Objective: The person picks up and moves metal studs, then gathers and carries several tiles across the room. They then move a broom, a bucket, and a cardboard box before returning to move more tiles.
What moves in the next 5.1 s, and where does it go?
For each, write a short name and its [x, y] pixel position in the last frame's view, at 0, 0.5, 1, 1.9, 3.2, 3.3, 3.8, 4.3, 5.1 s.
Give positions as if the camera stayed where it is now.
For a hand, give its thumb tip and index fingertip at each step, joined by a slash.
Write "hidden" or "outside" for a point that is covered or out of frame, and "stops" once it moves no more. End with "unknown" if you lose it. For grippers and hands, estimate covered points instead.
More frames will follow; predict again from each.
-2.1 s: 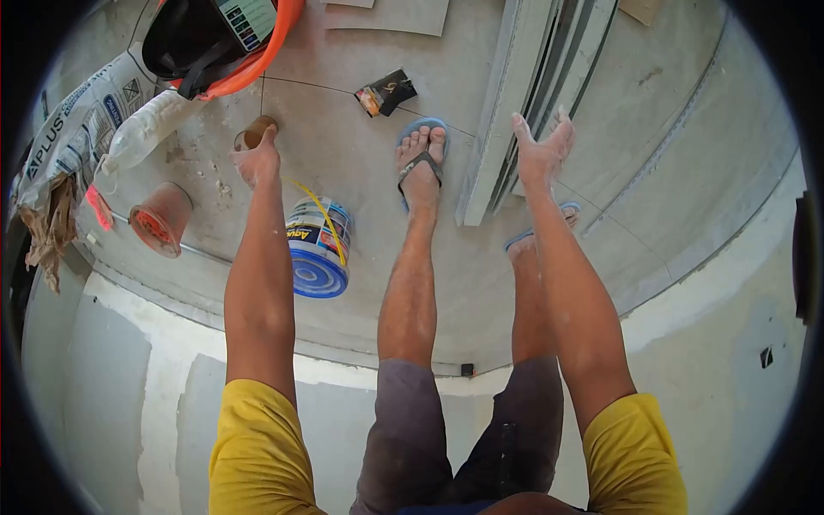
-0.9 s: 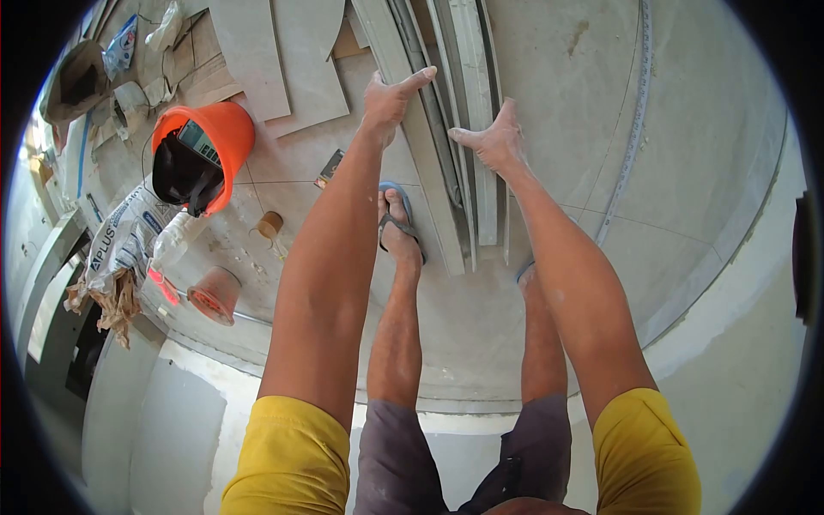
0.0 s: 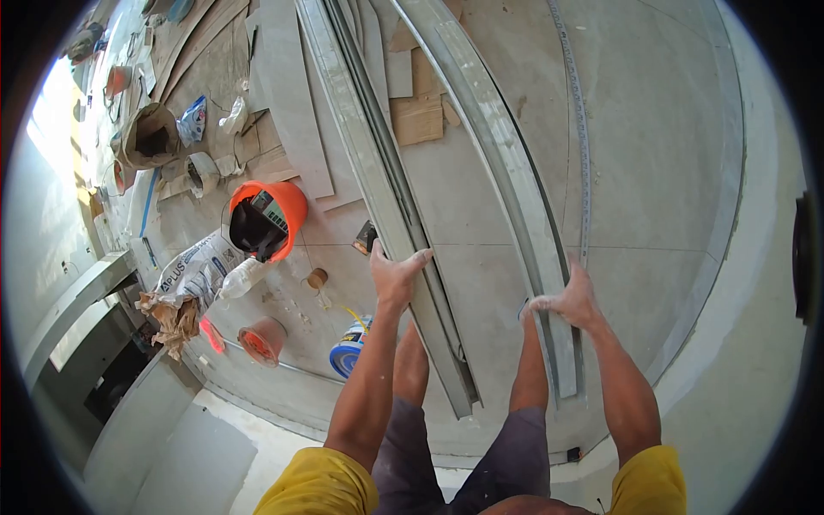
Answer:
bundle of metal studs: [373, 161] [494, 162] [595, 165] [620, 198] [610, 60] stops
bundle of metal studs: [509, 161] [627, 223] [660, 203] [639, 209] [642, 90] stops
stack of wide gray tiles: [354, 51] [354, 51] [354, 51] [354, 51] [342, 68] [346, 67] [349, 39] [360, 24] [279, 393]
left hand: [427, 250]/[401, 235] [520, 264]/[485, 236] [621, 170]/[595, 157] [635, 203]/[598, 179] [340, 92]/[335, 109] [339, 94]/[335, 109] [334, 75]/[350, 94] outside/[334, 10] [322, 421]/[401, 400]
right hand: [531, 306]/[553, 254] [590, 386]/[616, 338] [644, 244]/[658, 222] [631, 229]/[648, 215] [354, 107]/[395, 110] [352, 107]/[393, 110] [356, 99]/[385, 103] [369, 96]/[402, 101] outside

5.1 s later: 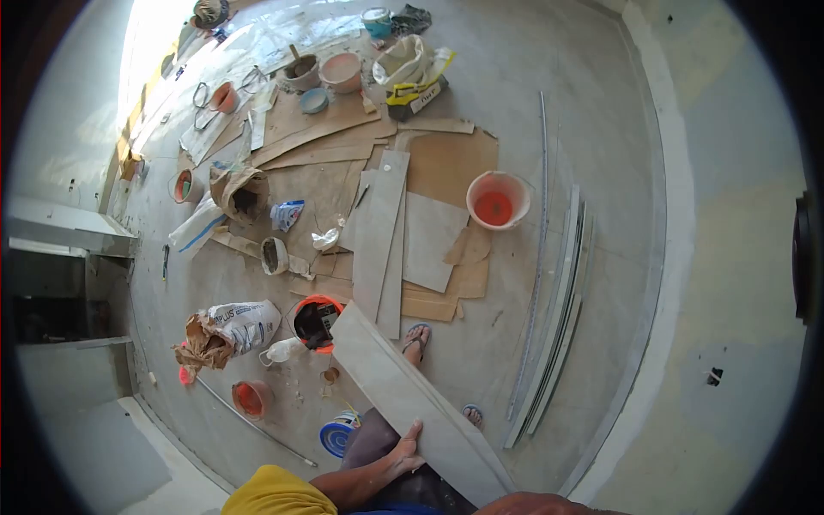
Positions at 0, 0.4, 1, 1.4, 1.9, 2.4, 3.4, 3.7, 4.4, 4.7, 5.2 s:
stack of wide gray tiles: [412, 406] outside outside outside outside [158, 503] [94, 389] [82, 354] [71, 314] [70, 305] [65, 288]
left hand: [423, 418]/[440, 421] outside outside outside outside outside/[169, 514] [89, 403]/[91, 392] [72, 362]/[72, 353] [58, 321]/[59, 311] [61, 314]/[62, 306] [57, 299]/[58, 292]
right hand: outside/[524, 499] outside outside outside outside/[175, 507] [140, 468]/[135, 461] [89, 370]/[87, 363] [83, 351]/[82, 343] [70, 290]/[70, 284] [66, 283]/[67, 277] [62, 259]/[62, 256]

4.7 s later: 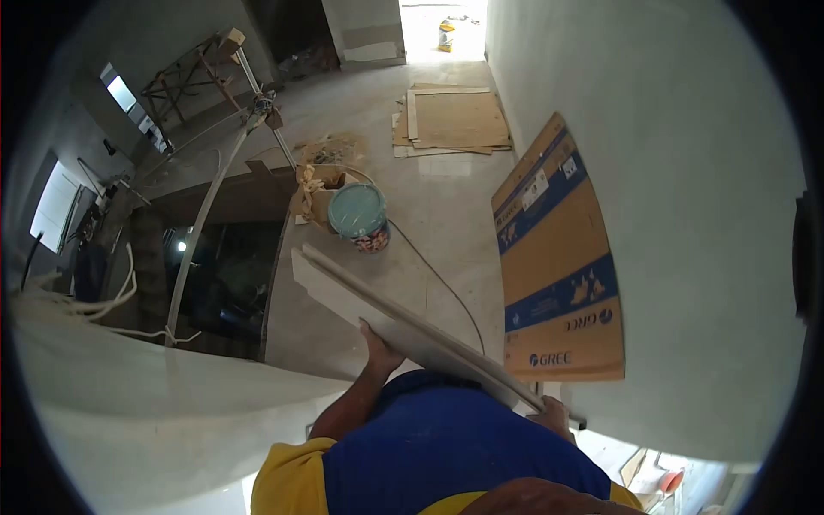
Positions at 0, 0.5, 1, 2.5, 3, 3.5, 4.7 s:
stack of wide gray tiles: [412, 335] [421, 210] [422, 133] [488, 140] [491, 126] [491, 126] hidden
left hand: [360, 320]/[395, 308] [378, 168]/[400, 160] [389, 101]/[403, 107] [486, 101]/[487, 109] [421, 96]/[419, 100] [469, 66]/[466, 71] [515, 156]/[517, 160]
right hand: [526, 419]/[542, 405] [538, 215]/[544, 202] [508, 125]/[511, 116] [490, 133]/[498, 140] [472, 134]/[481, 141] [429, 106]/[427, 109] [395, 185]/[392, 187]

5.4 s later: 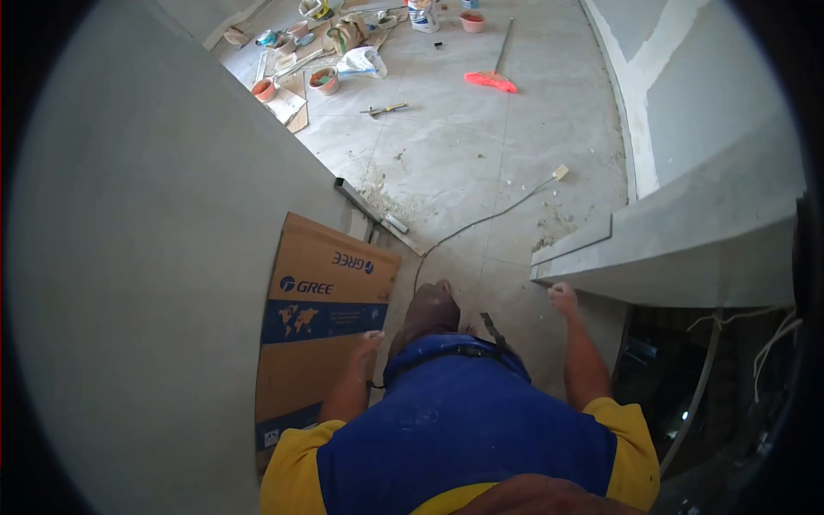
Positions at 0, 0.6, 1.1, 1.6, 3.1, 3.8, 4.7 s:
left hand: [383, 332]/[380, 335] [401, 129]/[395, 137] [400, 99]/[397, 110] [366, 77]/[364, 88] [364, 3]/[362, 10] outside outside
right hand: [548, 289]/[553, 288] [533, 194]/[536, 197] [514, 64]/[518, 67] [456, 42]/[460, 44] outside/[453, 0] outside outside

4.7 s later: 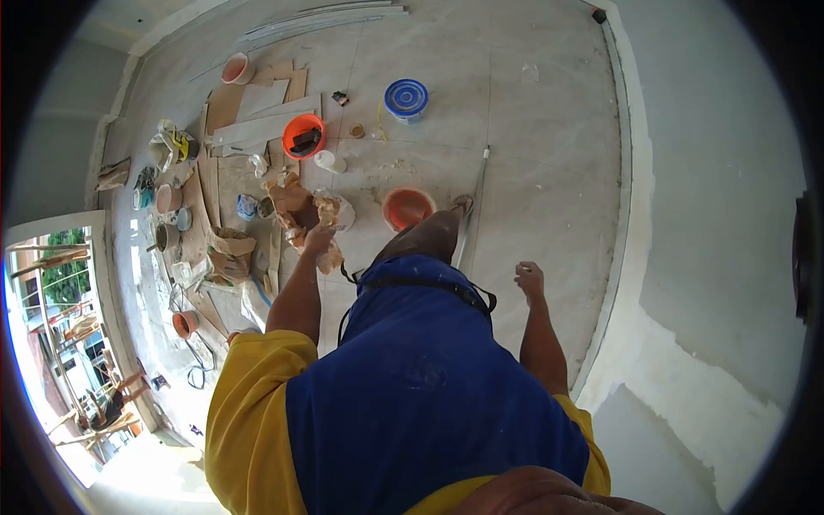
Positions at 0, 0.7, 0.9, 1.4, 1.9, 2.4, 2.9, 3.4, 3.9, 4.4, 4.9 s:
thin dark pen: hidden hidden hidden hidden [235, 149] [235, 149] [235, 149] [248, 145] [265, 141] [271, 126] hidden
left hand: [336, 228]/[335, 229] [407, 50]/[398, 56] [395, 47]/[386, 54] [395, 45]/[396, 57] [293, 25]/[295, 35] [294, 40]/[302, 46] [251, 83]/[256, 87] [266, 144]/[263, 150] [261, 137]/[261, 141] [293, 127]/[294, 129] [291, 119]/[292, 126]
right hand: [518, 266]/[521, 264] [580, 135]/[578, 136] [578, 101]/[578, 104] outside outside outside [213, 72]/[212, 73] [235, 140]/[232, 143] [249, 139]/[248, 141] [281, 121]/[280, 123] [263, 93]/[262, 97]

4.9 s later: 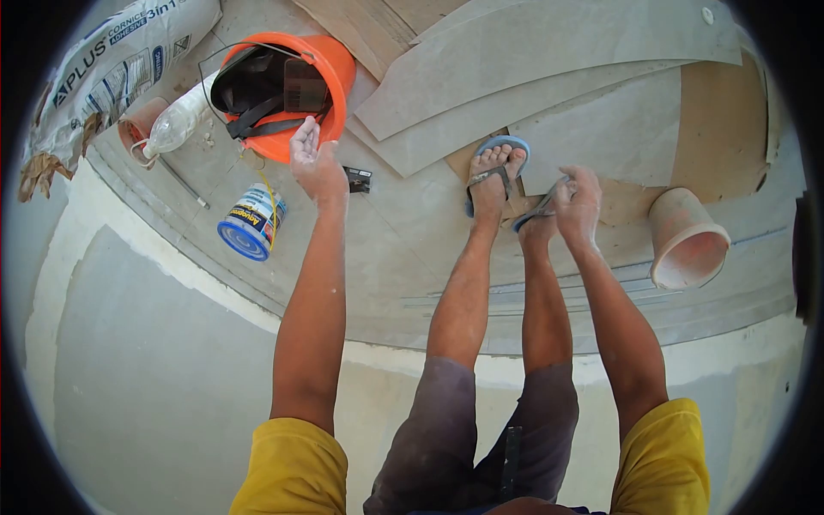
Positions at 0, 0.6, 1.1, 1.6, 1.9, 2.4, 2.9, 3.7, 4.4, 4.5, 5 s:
stack of narrow gray tiles: [528, 64] [528, 64] [578, 66] [573, 69] [574, 61] [580, 76] [581, 69] [575, 89] outside outside outside
left hand: [331, 140]/[311, 121] [541, 33]/outside [567, 67]/[515, 17] [556, 41]/[529, 26] [557, 71]/[532, 59] [542, 112]/[520, 98] [541, 57]/[487, 33] [576, 101]/[506, 71] outside outside outside
right hand: [563, 183]/[566, 168] [581, 115]/[583, 119] [560, 82]/[552, 99] [586, 89]/[566, 102] [619, 102]/[583, 97] [583, 86]/[588, 103] [560, 80]/[576, 107] [605, 101]/[576, 102] outside/[496, 512] outside outside

